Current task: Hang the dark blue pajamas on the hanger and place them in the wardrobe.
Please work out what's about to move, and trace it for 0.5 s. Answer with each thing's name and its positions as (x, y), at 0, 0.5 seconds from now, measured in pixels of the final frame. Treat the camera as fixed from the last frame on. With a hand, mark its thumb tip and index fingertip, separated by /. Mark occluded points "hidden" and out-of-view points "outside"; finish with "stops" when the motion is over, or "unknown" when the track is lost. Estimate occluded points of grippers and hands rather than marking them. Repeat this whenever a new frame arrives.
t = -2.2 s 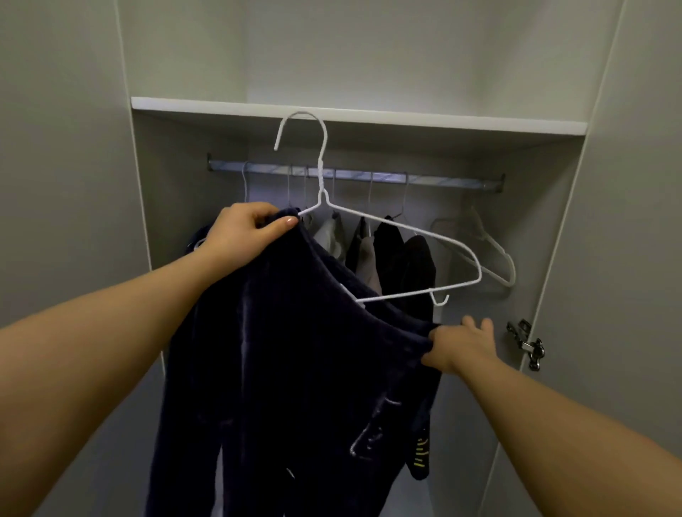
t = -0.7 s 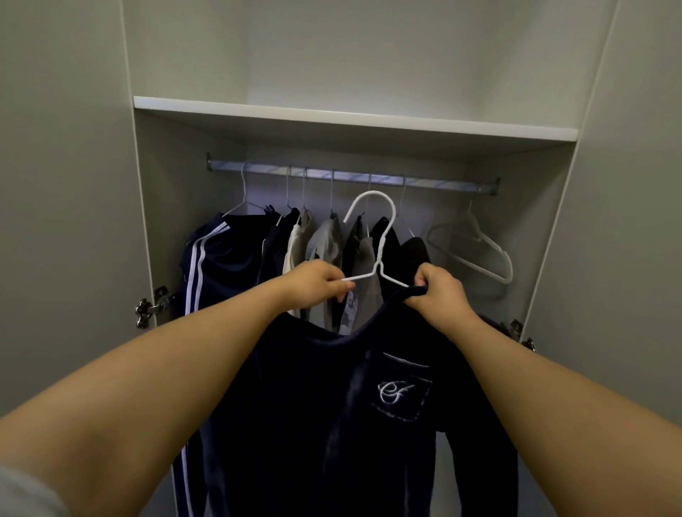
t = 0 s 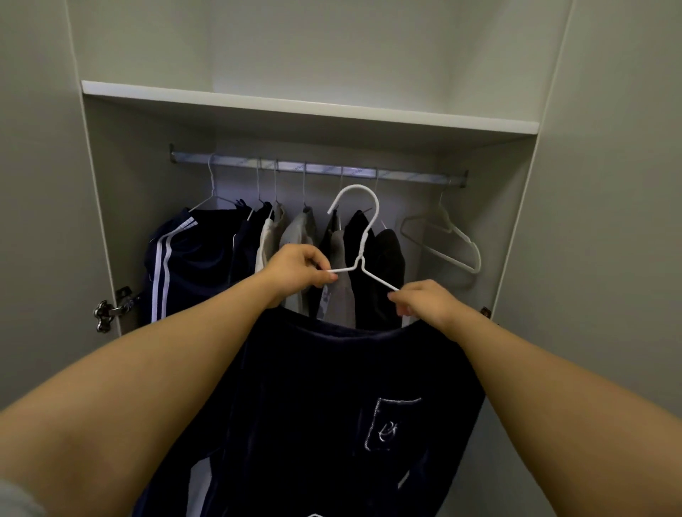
dark blue pajama top: (336, 416) (405, 464)
white wire hanger: (360, 262) (408, 324)
left hand: (333, 279)/(328, 276) (378, 319)/(384, 325)
right hand: (389, 299)/(400, 314) (433, 356)/(458, 365)

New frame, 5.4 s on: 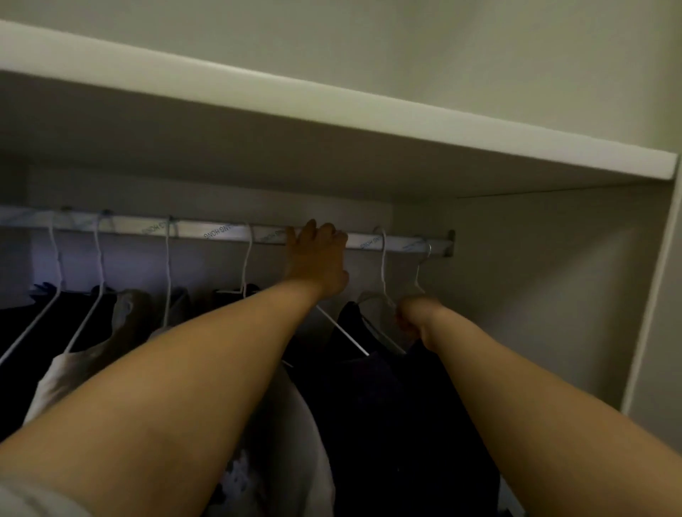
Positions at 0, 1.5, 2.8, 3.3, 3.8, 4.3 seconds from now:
dark blue pajama top: (421, 437) outside outside outside hidden hidden
white wire hanger: (386, 296) (388, 309) (392, 313) hidden hidden hidden
left hand: (346, 268)/(342, 227) (386, 376)/(368, 362) (305, 387)/(307, 378) unknown
right hand: (402, 314)/(399, 306) (466, 330)/(468, 328) (386, 351)/(382, 337) unknown

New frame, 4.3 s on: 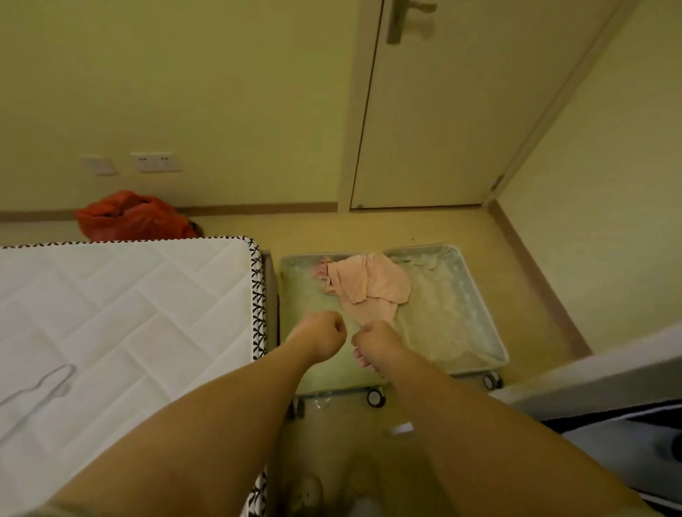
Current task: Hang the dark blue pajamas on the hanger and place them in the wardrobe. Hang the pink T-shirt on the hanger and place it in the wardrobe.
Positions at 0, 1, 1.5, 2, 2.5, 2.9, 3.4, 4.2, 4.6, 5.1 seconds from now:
pink T-shirt with cartoon print: (368, 284) (368, 284) (368, 284) (360, 283) (341, 300) (344, 290) (374, 313) (545, 313) (541, 312) (561, 303)
left hand: (339, 327)/(341, 333) (348, 308)/(349, 313) (342, 337)/(343, 341) (345, 313)/(346, 324) (340, 285)/(346, 281) (345, 236)/(351, 260) (374, 238)/(386, 217) outside unknown
right hand: (358, 340)/(354, 343) (380, 318)/(379, 323) (368, 316)/(375, 315) (357, 311)/(356, 312) (358, 281)/(350, 294) (380, 256)/(379, 254) (436, 239)/(425, 295) unknown

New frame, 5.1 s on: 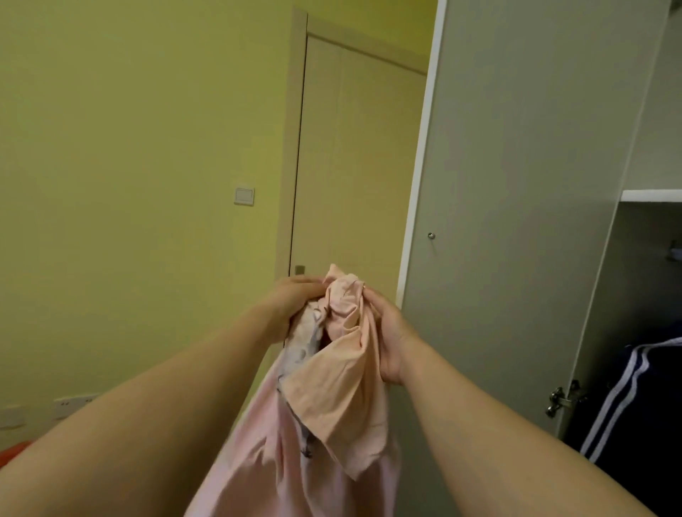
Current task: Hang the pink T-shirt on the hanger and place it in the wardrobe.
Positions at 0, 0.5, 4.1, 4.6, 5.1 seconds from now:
pink T-shirt with cartoon print: (320, 405) (329, 402) hidden hidden outside
left hand: (332, 293)/(336, 295) (347, 296)/(347, 302) unknown
right hand: (354, 286)/(331, 303) (344, 301)/(341, 295) unknown

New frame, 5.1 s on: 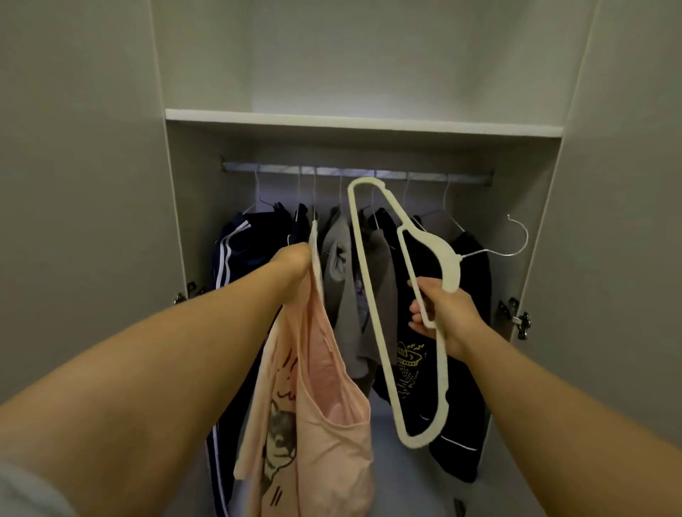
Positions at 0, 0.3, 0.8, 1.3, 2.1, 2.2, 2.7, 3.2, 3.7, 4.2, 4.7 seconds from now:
pink T-shirt with cartoon print: (309, 410) (288, 389) (261, 361) (258, 365) (294, 374) (305, 373) (328, 346) (327, 342) (318, 332) (327, 327) (352, 350)
cream hanger with metal hook: (448, 259) (427, 256) (392, 250) (375, 251) (379, 261) (379, 262) (378, 243) (347, 174) (305, 175) (310, 225) (376, 241)
left hand: (312, 255)/(317, 259) (273, 226)/(275, 239) (246, 200)/(240, 213) (250, 191)/(245, 203) (301, 242)/(294, 233) (312, 240)/(305, 235) (360, 245)/(350, 239) (329, 188)/(324, 202) (294, 193)/(273, 196) (294, 231)/(275, 226) (352, 251)/(341, 252)
right hand: (416, 278)/(405, 281) (394, 288)/(383, 284) (371, 294)/(366, 296) (358, 296)/(355, 300) (376, 305)/(377, 305) (372, 306)/(374, 307) (376, 279)/(382, 281) (351, 296)/(352, 297) (411, 279)/(410, 277) (428, 250)/(427, 245) (354, 234)/(370, 247)

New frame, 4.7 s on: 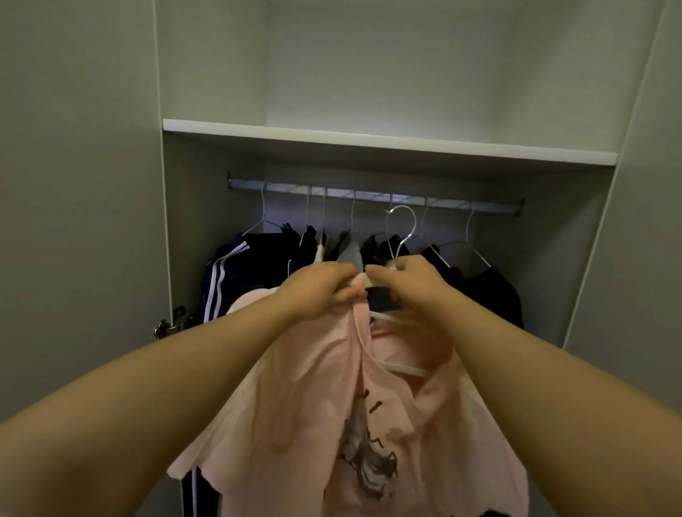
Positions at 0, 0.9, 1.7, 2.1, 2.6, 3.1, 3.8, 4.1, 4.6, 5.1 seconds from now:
dark blue pajama top: (496, 298) (496, 298) (496, 298) (496, 298) (496, 298) (496, 298) (496, 298) (496, 298) (550, 349) (509, 317)
pink T-shirt with cartoon print: (352, 416) (371, 433) (412, 441) (434, 432) (398, 422) (445, 471) outside outside (589, 469) (573, 432)
cream hanger with metal hook: (389, 277) (471, 276) (428, 260) (436, 241) (412, 259) (454, 309) (652, 363) (650, 335) (592, 325) (576, 307)
left hand: (359, 288)/(346, 287) (245, 278)/(237, 277) (386, 270)/(383, 273) (398, 257)/(398, 258) (374, 275)/(375, 278) (412, 316)/(407, 304) (486, 344)/(488, 343) (499, 334)/(500, 324) (520, 326)/(537, 308) (509, 323)/(532, 312)
right hand: (362, 268)/(382, 284) (470, 255)/(469, 285) (484, 295)/(494, 289) (520, 307)/(534, 309) (514, 283)/(523, 286) (509, 373)/(505, 379) outside (662, 388)/(680, 397) (612, 374)/(611, 377) (595, 350)/(600, 354)

